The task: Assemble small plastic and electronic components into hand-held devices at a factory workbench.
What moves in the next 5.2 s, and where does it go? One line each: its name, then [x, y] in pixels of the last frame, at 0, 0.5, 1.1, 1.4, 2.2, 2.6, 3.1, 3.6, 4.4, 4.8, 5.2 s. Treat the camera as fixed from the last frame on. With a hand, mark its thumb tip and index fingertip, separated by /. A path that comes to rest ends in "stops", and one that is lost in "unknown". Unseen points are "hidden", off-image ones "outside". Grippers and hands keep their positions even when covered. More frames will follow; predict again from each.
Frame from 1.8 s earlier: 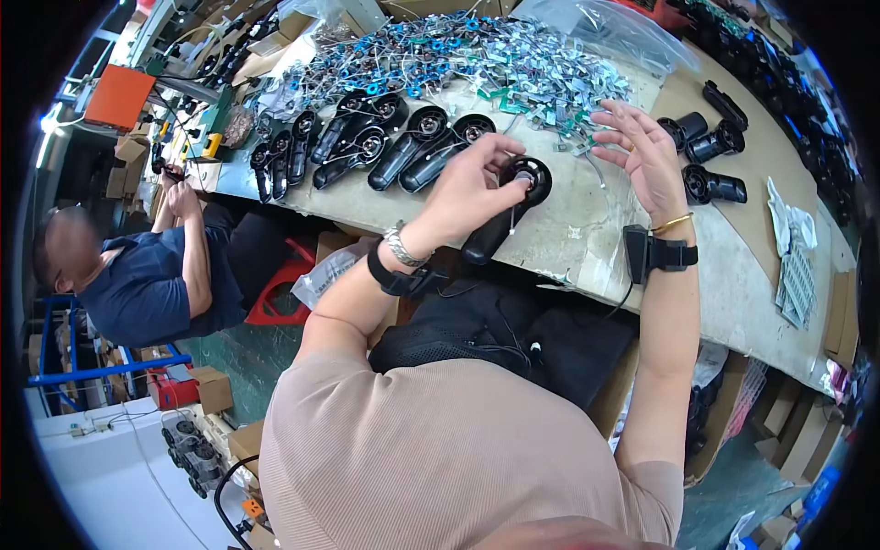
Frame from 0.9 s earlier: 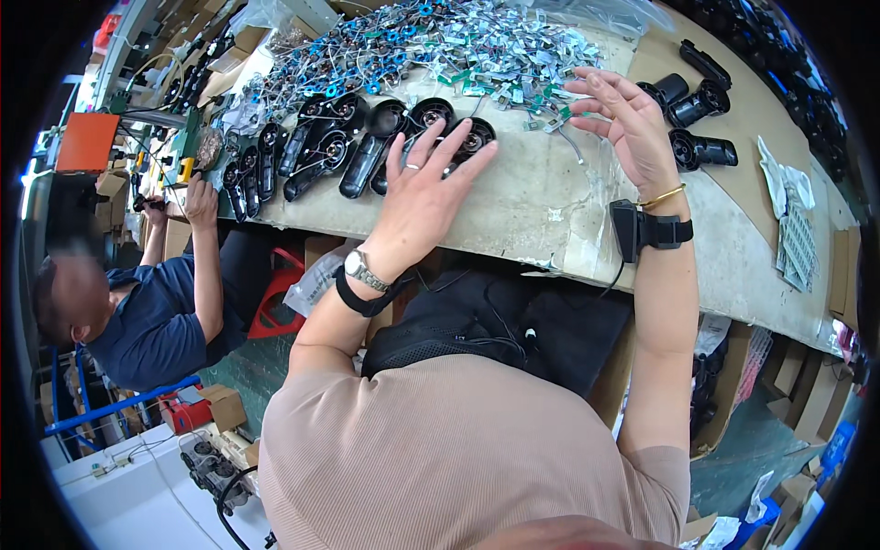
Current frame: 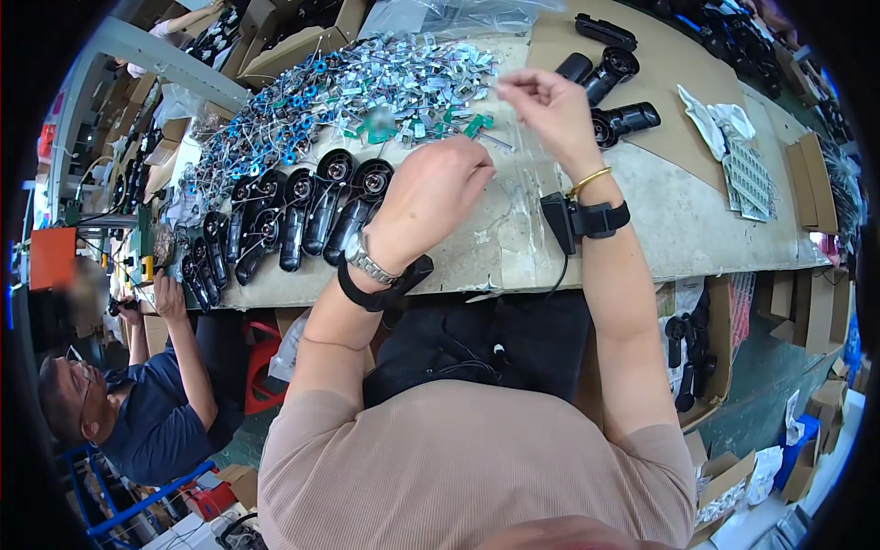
black plastic fan housing: [571, 71] [571, 71] [571, 71] [571, 71] [571, 71] [571, 71] [571, 71] [555, 90] [489, 114] [474, 93] [450, 91]
small green circuit board with wire: [496, 85] [485, 131] [489, 83] [471, 92] [499, 79] [484, 103] [629, 51] [590, 56] [528, 67] [520, 67] [506, 76]
left hand: [481, 171]/[483, 164] [480, 134]/[483, 116] [463, 120]/[464, 106] [451, 110]/[457, 103] [441, 104]/[448, 102] [478, 148]/[476, 146] [529, 122]/[516, 87] [554, 111]/[546, 72] [435, 110]/[459, 107] [427, 106]/[449, 95] [405, 102]/[444, 91]
right hand: [501, 92]/[500, 82] [491, 140]/[487, 124] [499, 93]/[494, 77] [481, 101]/[475, 84] [500, 88]/[493, 75] [486, 107]/[478, 90] [627, 60]/[627, 50] [606, 57]/[605, 50] [534, 66]/[528, 59] [533, 66]/[526, 56] [521, 77]/[510, 62]

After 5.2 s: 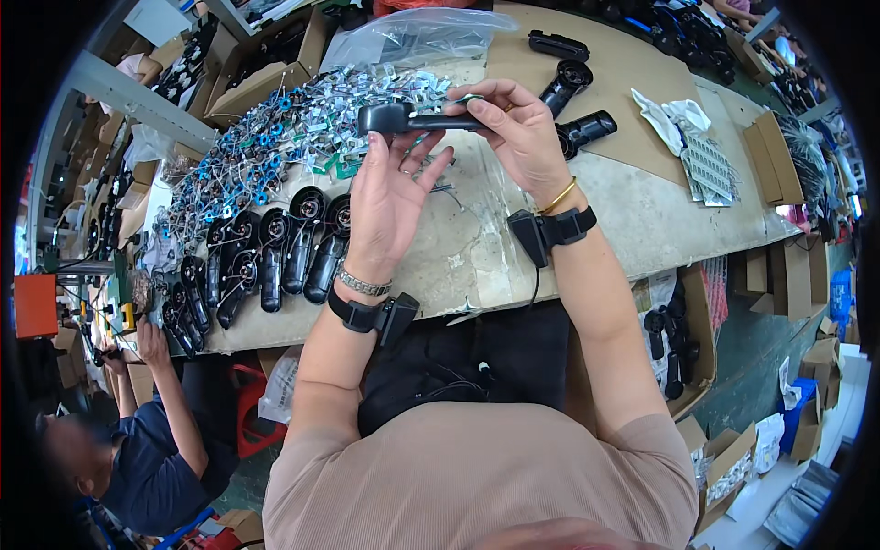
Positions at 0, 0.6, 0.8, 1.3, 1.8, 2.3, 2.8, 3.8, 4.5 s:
black plastic fan housing: [415, 120] [412, 158] [412, 165] [453, 188] [449, 173] [409, 129] [376, 143] [371, 143] [365, 146]
small green circuit board with wire: [467, 100] [467, 105] [469, 101] [466, 102] [466, 104] [461, 100] [463, 101] [445, 124] [427, 146]
left hand: [373, 134]/[409, 120] [366, 136]/[421, 130] [372, 138]/[427, 133] [426, 142]/[484, 159] [419, 142]/[480, 156] [423, 156]/[432, 143] [378, 143]/[392, 136] [386, 144]/[391, 138] [390, 152]/[372, 138]
right hand: [483, 101]/[471, 87] [483, 104]/[470, 88] [486, 102]/[474, 84] [473, 107]/[465, 92] [475, 103]/[469, 92] [471, 101]/[467, 91] [470, 104]/[467, 92] [456, 129]/[452, 112] [443, 156]/[437, 137]

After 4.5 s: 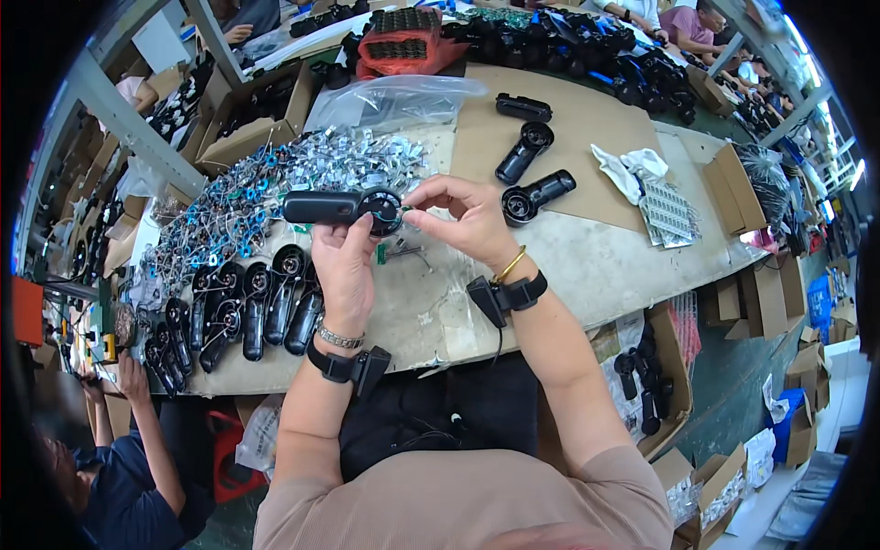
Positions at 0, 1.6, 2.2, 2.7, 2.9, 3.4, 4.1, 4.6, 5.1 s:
black plastic fan housing: [344, 209] [357, 199] [354, 197] [416, 223] [415, 232] [404, 241] [459, 185] [444, 197] [441, 196]
left hand: [366, 216]/[350, 202] [380, 212]/[360, 193] [371, 210]/[359, 191] [393, 227]/[401, 213] [401, 233]/[407, 219] [412, 232]/[406, 213] [394, 228]/[394, 220] [389, 231]/[389, 222] [252, 231]/[247, 226]
right hand: [412, 221]/[408, 203] [413, 209]/[404, 198] [413, 211]/[405, 201] [426, 185]/[418, 177] [421, 189]/[417, 182] [416, 201]/[413, 182] [475, 146]/[476, 141] [457, 157]/[459, 150] [455, 155]/[462, 149]

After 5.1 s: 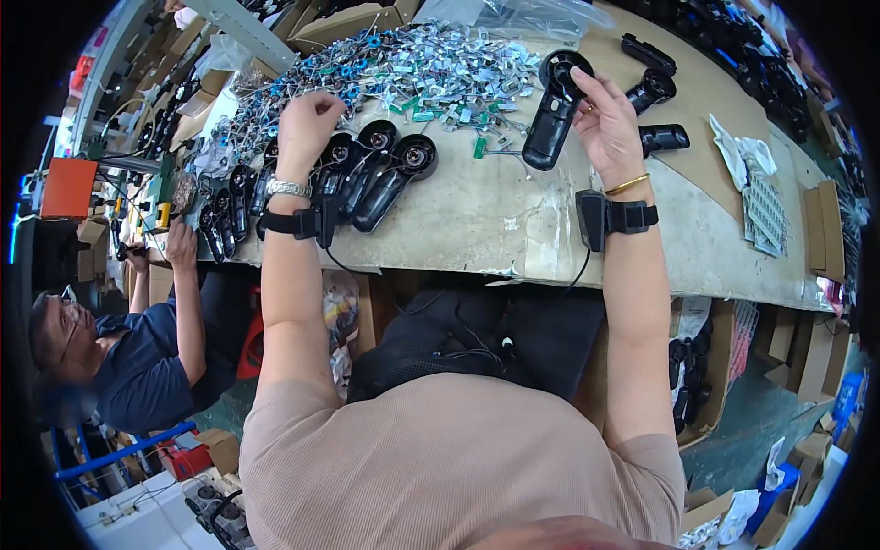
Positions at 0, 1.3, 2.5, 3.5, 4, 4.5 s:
black plastic fan housing: [555, 110] [546, 118] [506, 148] [497, 145] [497, 145] [506, 146]
small wired motor coil: hidden [360, 69] [511, 112] [508, 108] [508, 111] [515, 106]
left hand: [342, 106]/[336, 101] [358, 76]/[358, 55] [507, 121]/[513, 100] [507, 110]/[498, 84] stops
right hand: [579, 73]/[586, 70] [569, 77]/[575, 70] [529, 105]/[519, 87] [524, 108]/[517, 85] [522, 113]/[516, 85] [527, 111]/[523, 80]

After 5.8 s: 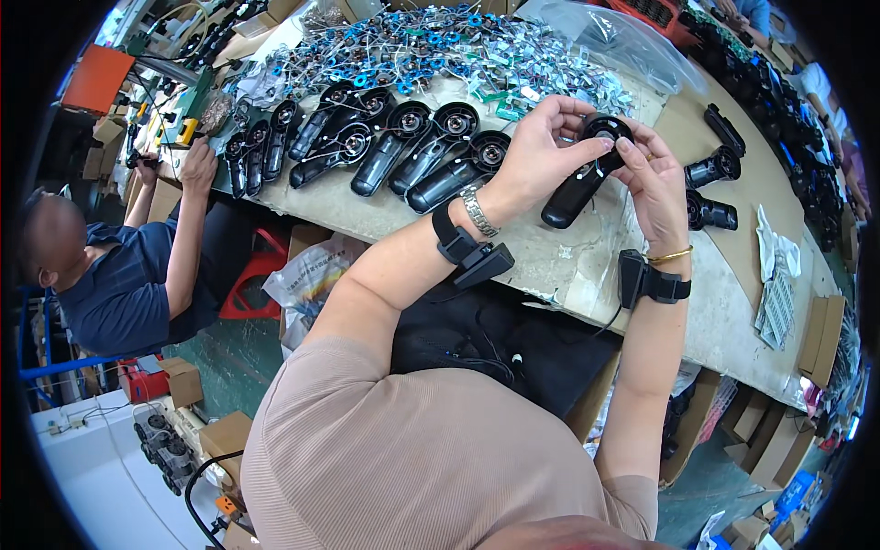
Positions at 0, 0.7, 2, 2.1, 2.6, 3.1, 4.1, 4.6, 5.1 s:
black plastic fan housing: [586, 172] [558, 157] [294, 125] [297, 121] stops
small wired motor coil: [605, 139] [576, 117] hidden hidden hidden hidden hidden hidden hidden
left hand: [604, 146]/[592, 111] [574, 116]/[563, 91] [304, 82]/[298, 94] [302, 87]/[297, 98] [297, 79]/[297, 57] unknown
right hand: [625, 141]/[618, 119] [643, 132]/[624, 117] [631, 141]/[619, 125] [628, 140]/[615, 124] [659, 181]/[645, 159] [665, 279]/[658, 269] [667, 285]/[662, 275] [668, 288]/[664, 277] [667, 276]/[663, 268]

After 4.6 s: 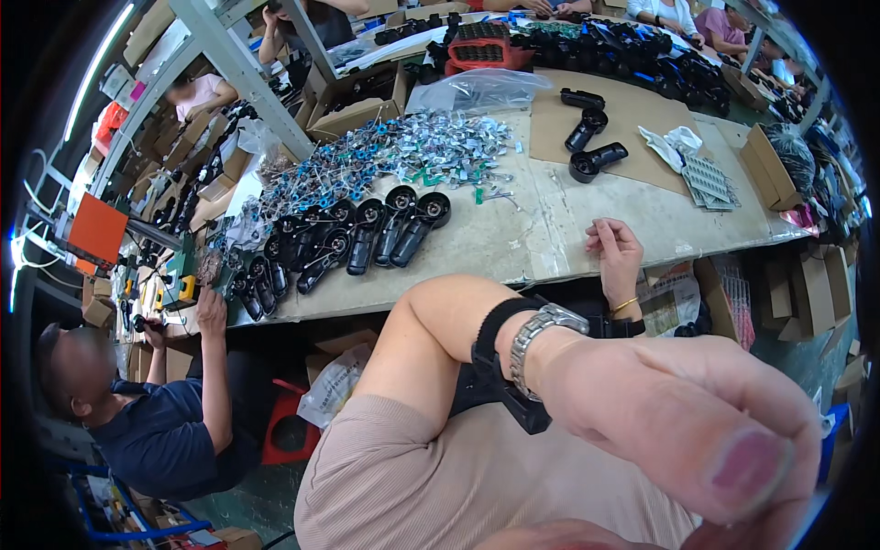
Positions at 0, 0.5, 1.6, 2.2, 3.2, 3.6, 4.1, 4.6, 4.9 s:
left hand: [741, 498]/[754, 515] [652, 389]/[677, 377] [325, 473]/[390, 459] [187, 465]/[179, 448] [574, 178]/[589, 147] [526, 169]/[529, 168] [475, 162]/[488, 179] [475, 174]/[481, 204] [467, 174]/[472, 204]
right hand: [601, 224]/[594, 221] [596, 217]/[590, 216] [653, 220]/[644, 212] [806, 328]/[817, 290] [624, 155]/[618, 136] [538, 166]/[535, 163] [503, 139]/[500, 146] [515, 143]/[525, 161] [518, 143]/[536, 165]

